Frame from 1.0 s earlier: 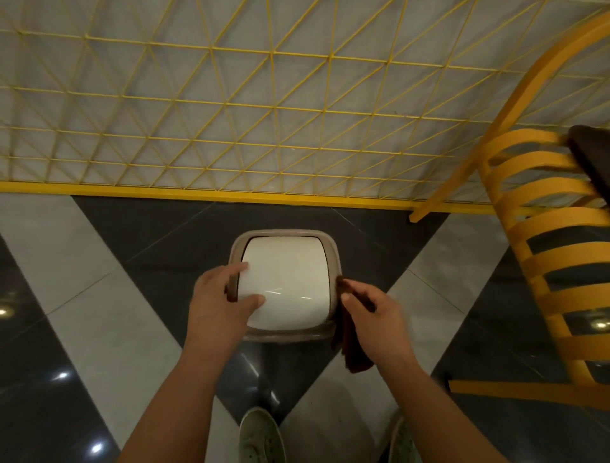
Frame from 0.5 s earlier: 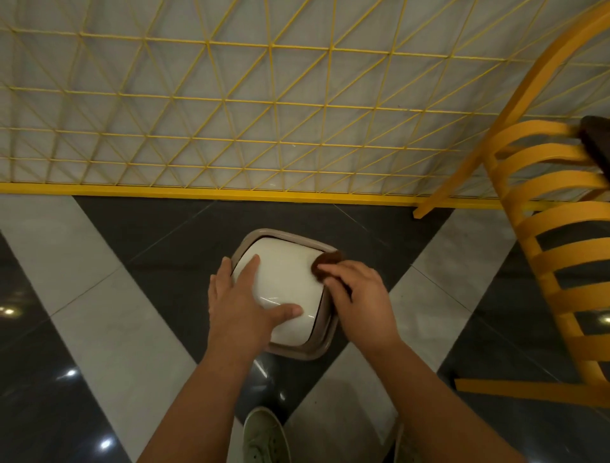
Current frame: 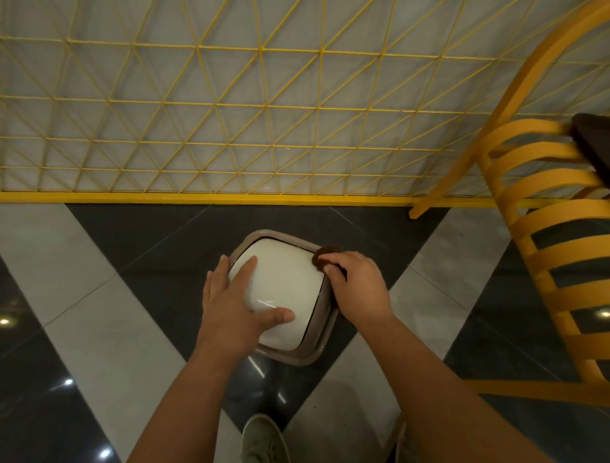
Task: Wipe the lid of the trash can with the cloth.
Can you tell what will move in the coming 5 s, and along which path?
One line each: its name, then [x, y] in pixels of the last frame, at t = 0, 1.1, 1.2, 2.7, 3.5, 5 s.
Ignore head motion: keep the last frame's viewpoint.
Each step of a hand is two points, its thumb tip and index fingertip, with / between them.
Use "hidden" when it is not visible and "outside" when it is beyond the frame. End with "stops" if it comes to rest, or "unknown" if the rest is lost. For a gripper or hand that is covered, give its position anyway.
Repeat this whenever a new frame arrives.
brown cloth: [326, 258] [292, 279] [315, 267] [342, 291] [343, 331] [353, 238]
beige trash can with white swing lid: [282, 295] [292, 296] [286, 295] [291, 295] [299, 285] [307, 290]
left hand: [291, 308]/[251, 251] [292, 318]/[246, 249] [292, 320]/[246, 250] [292, 321]/[247, 251] [268, 291]/[236, 238] [296, 306]/[257, 247]
right hand: [328, 262]/[318, 253] [291, 296]/[281, 279] [314, 278]/[308, 263] [341, 298]/[331, 284] [337, 329]/[331, 314] [352, 248]/[347, 231]

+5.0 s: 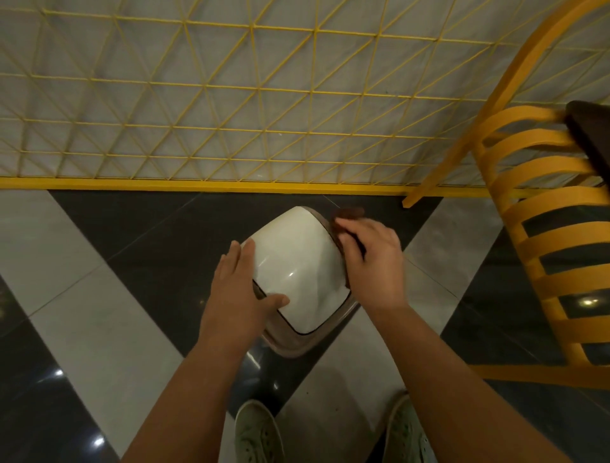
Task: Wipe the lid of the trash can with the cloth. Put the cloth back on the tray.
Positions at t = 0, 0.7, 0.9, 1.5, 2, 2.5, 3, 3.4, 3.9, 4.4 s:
brown cloth: [346, 224] [378, 308] [366, 287] [355, 312] [358, 308] [332, 266] [320, 242] [376, 207] outside outside
beige trash can with white swing lid: [299, 278] [293, 275] [291, 275] [300, 265] [302, 266] [291, 265] stops
left hand: [289, 294]/[248, 234] [280, 295]/[219, 221] [273, 305]/[248, 261] [256, 278]/[240, 242] [259, 275]/[244, 240] [297, 229]/[299, 235] [314, 218]/[320, 212] [343, 169]/[352, 192] outside outside
right hand: [345, 235]/[340, 217] [374, 287]/[367, 275] [367, 258]/[362, 243] [361, 285]/[362, 267] [364, 281]/[364, 264] [346, 243]/[338, 217] [323, 242]/[317, 229] [392, 189]/[391, 183] outside outside

